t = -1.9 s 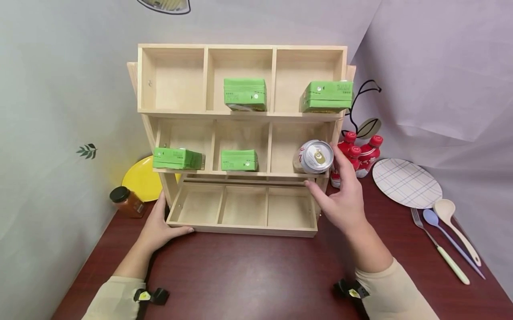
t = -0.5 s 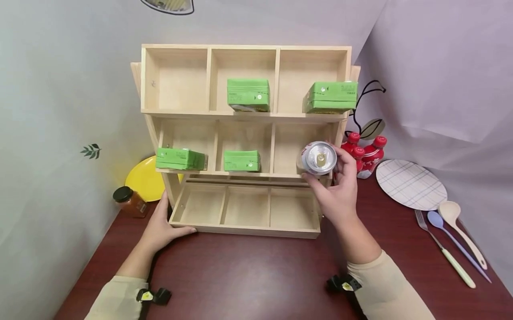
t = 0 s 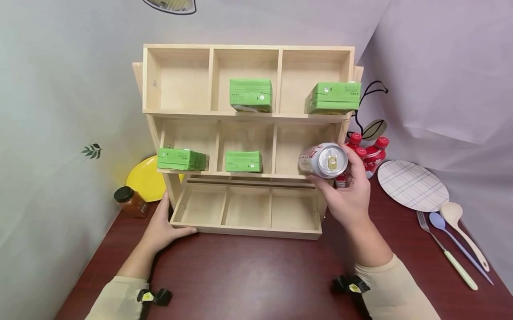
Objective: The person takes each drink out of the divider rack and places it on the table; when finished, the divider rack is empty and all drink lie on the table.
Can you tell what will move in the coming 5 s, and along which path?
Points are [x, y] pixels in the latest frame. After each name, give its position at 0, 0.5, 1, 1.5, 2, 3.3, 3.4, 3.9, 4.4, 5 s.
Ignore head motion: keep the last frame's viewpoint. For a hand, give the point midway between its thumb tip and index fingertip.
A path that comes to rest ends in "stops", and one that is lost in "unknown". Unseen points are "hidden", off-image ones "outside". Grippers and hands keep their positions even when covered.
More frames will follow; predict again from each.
silver Coca-Cola can: [323, 161] [348, 157] [380, 153] [402, 159] [390, 173] [373, 182] [373, 181] [374, 177] stops
right hand: [325, 162] [352, 160] [386, 154] [409, 152] [395, 164] [375, 177] [376, 173] [379, 167] [401, 144] [367, 153]

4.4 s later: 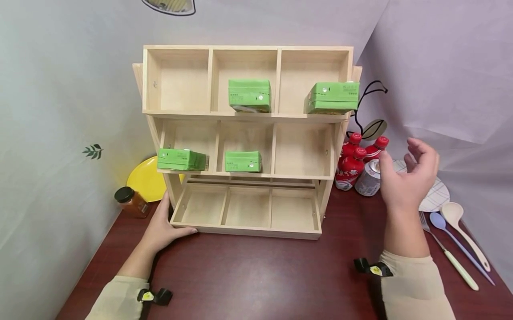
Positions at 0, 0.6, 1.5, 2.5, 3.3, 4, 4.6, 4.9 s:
green juice carton: [243, 162] [243, 162] [243, 162] [247, 163] [275, 164] [333, 183] [368, 185] [362, 192]
right hand: [400, 144] [365, 153] [269, 169] [253, 163] [287, 167] [350, 184] [386, 185] [375, 189]

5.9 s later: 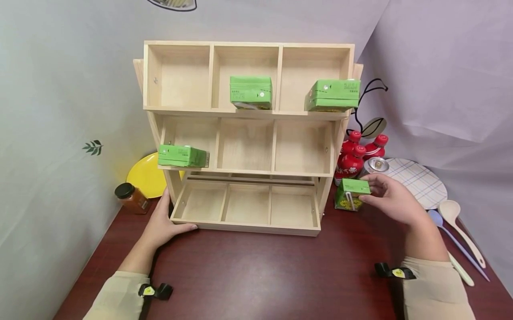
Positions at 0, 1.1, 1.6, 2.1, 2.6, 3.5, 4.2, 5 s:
right hand: [360, 190] [362, 171] [346, 167] [293, 166] [256, 169] [205, 164] [186, 155] [195, 155]

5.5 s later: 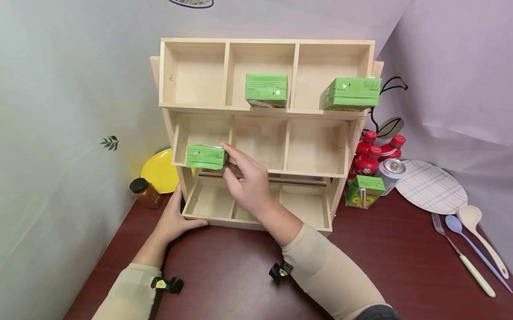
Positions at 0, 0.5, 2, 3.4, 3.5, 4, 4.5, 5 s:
green juice carton: [206, 157] [216, 167] [298, 197] [431, 179] [427, 181] [411, 192] [399, 197] [401, 197]
right hand: [219, 156] [227, 165] [310, 195] [451, 180] [447, 182] [428, 191] [413, 198] [440, 174]

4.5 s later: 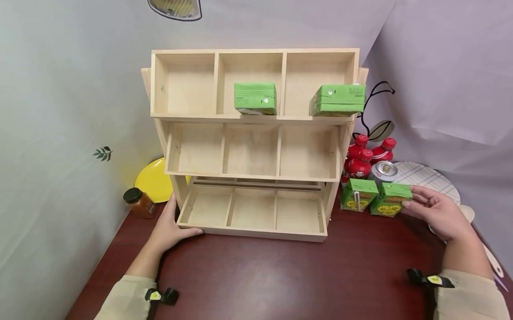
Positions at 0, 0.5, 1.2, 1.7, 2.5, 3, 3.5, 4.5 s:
green juice carton: [338, 100] [338, 100] [338, 100] [338, 100] [345, 98] [370, 103] [371, 140] [374, 199]
right hand: [406, 199] [430, 175] [424, 122] [360, 103] [362, 93] [395, 101] unknown

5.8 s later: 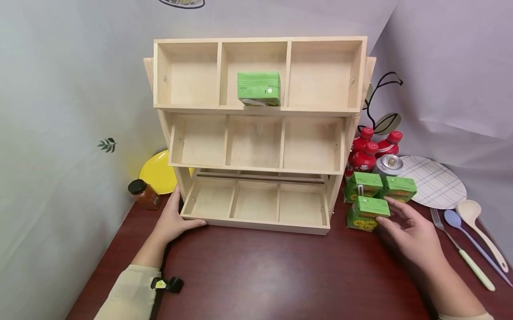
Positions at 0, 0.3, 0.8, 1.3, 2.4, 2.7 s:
right hand: [382, 211] [382, 211] [395, 194] [389, 162] [294, 99] [275, 84]

